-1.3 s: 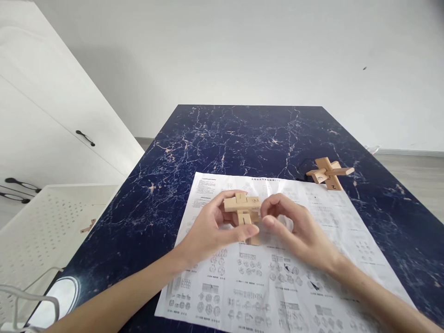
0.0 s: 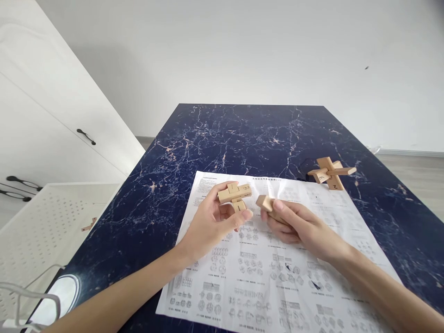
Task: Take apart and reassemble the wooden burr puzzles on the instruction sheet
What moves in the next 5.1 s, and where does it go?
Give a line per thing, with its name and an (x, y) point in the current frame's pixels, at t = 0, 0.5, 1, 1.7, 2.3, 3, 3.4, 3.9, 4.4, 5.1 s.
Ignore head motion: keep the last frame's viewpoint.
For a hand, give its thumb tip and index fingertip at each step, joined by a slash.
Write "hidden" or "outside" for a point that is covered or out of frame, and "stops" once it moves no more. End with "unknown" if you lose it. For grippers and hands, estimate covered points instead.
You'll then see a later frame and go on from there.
pale wooden block burr puzzle: (234, 195) (244, 208) (245, 212) (244, 214) (247, 217) (245, 214) (251, 219) (251, 225) (251, 234) (284, 186)
pale notched wooden block: (268, 205) (268, 216) (262, 212) (257, 215) (256, 217) hidden hidden hidden hidden hidden
left hand: (253, 211)/(242, 190) (265, 232)/(246, 192) (262, 237)/(247, 197) (264, 240)/(243, 199) (261, 240)/(248, 204) (264, 237)/(247, 202) (271, 249)/(259, 206) (274, 262)/(262, 211) (263, 259)/(266, 212) (249, 227)/(249, 198)
right hand: (273, 200)/(272, 224) (269, 204)/(262, 227) (261, 209)/(263, 238) (257, 213)/(260, 225) (255, 221)/(259, 227) (262, 217)/(259, 227) (263, 217)/(259, 209) (266, 221)/(260, 227) (261, 220)/(258, 236) (296, 187)/(300, 192)

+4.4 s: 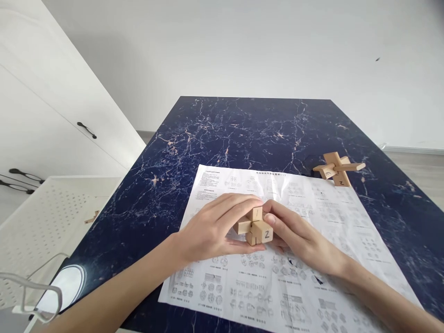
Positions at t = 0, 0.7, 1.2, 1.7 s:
pale wooden block burr puzzle: (255, 228) (290, 180) (338, 193) (346, 198)
left hand: (267, 253)/(271, 206) (251, 221)/(252, 192) (249, 220)/(252, 208) (252, 228)/(241, 234)
right hand: (265, 214)/(261, 230) (301, 181)/(304, 187) (349, 194)/(357, 202) (328, 266)/(324, 269)

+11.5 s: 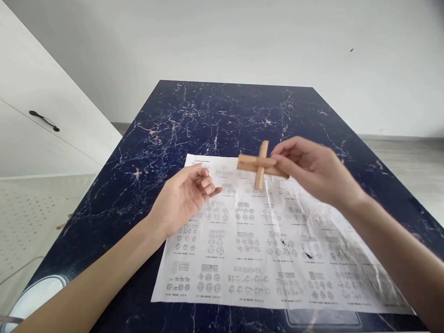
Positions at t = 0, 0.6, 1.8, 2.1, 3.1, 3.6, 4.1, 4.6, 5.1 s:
brown wooden cross puzzle: (262, 165) (240, 205) (234, 198) (234, 197) (227, 198) hidden hidden hidden hidden
brown slotted wooden slat marked 1: hidden hidden hidden hidden hidden (252, 184) (250, 168) (250, 181) (250, 195)
brown notched wooden slat marked 3: hidden hidden hidden hidden hidden (232, 211) (222, 189) (230, 199) (236, 206)
brown wooden slat with oval slot: hidden hidden hidden hidden hidden hidden (231, 173) (240, 187) (224, 191)
left hand: (205, 164)/(204, 177) (234, 189)/(238, 177) (241, 228)/(235, 172) (240, 226)/(234, 173) (240, 213)/(234, 185) (229, 185)/(229, 210) (215, 175)/(213, 200) (224, 187)/(223, 204) (231, 196)/(235, 207)
right hand: (273, 160)/(272, 162) (249, 196)/(248, 199) (250, 202)/(248, 203) (250, 205)/(248, 204) (253, 210)/(247, 210) (268, 185)/(263, 200) (268, 174)/(263, 186) (248, 192)/(250, 193) (237, 232)/(255, 237)

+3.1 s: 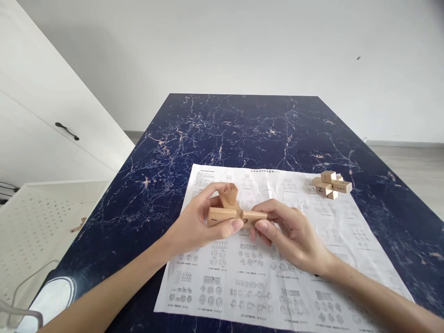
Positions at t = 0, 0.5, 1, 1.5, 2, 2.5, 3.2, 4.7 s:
brown slotted wooden slat marked 1: hidden (254, 198) (253, 181) (253, 194) (253, 208) (253, 208) (253, 208) (225, 204)
brown notched wooden slat marked 3: hidden (235, 223) (225, 201) (233, 211) (238, 218) (239, 228) (253, 179) (230, 191)
brown wooden slat with oval slot: hidden hidden (234, 185) (243, 200) (227, 202) (229, 201) (238, 221) (225, 219)
left hand: (243, 225)/(237, 196) (233, 198)/(233, 222) (219, 188)/(217, 211) (228, 199)/(227, 215) (235, 208)/(238, 219) (213, 196)/(223, 202) (234, 215)/(226, 225) (231, 216)/(232, 180)
right hand: (256, 223)/(250, 223) (271, 198)/(266, 213) (271, 187)/(267, 197) (252, 203)/(254, 204) (240, 244)/(259, 250) (241, 243)/(264, 258) (260, 189)/(265, 201) (251, 200)/(260, 212)

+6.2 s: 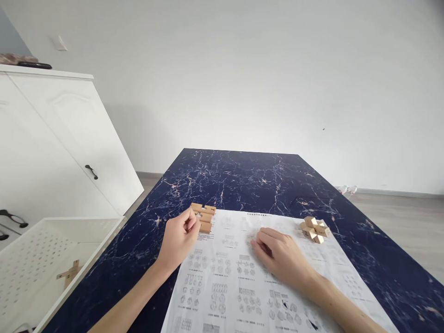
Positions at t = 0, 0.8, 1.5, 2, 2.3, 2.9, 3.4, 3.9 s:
pale wooden block burr puzzle: (314, 229) (314, 229) (313, 227) (305, 227) (270, 239) (235, 248) stops
left hand: (199, 220)/(185, 230) (212, 234)/(182, 240) (215, 236)/(189, 244) (222, 246)/(205, 252) (243, 276)/(237, 239) (246, 276)/(236, 231) (246, 273)/(233, 229) (245, 262)/(231, 226)
right hand: (256, 241)/(268, 255) (260, 246)/(280, 265) (315, 228)/(323, 228) (313, 228)/(315, 230) (280, 244)/(279, 239) (247, 256)/(241, 247) (249, 253)/(241, 253) (248, 249)/(242, 249)

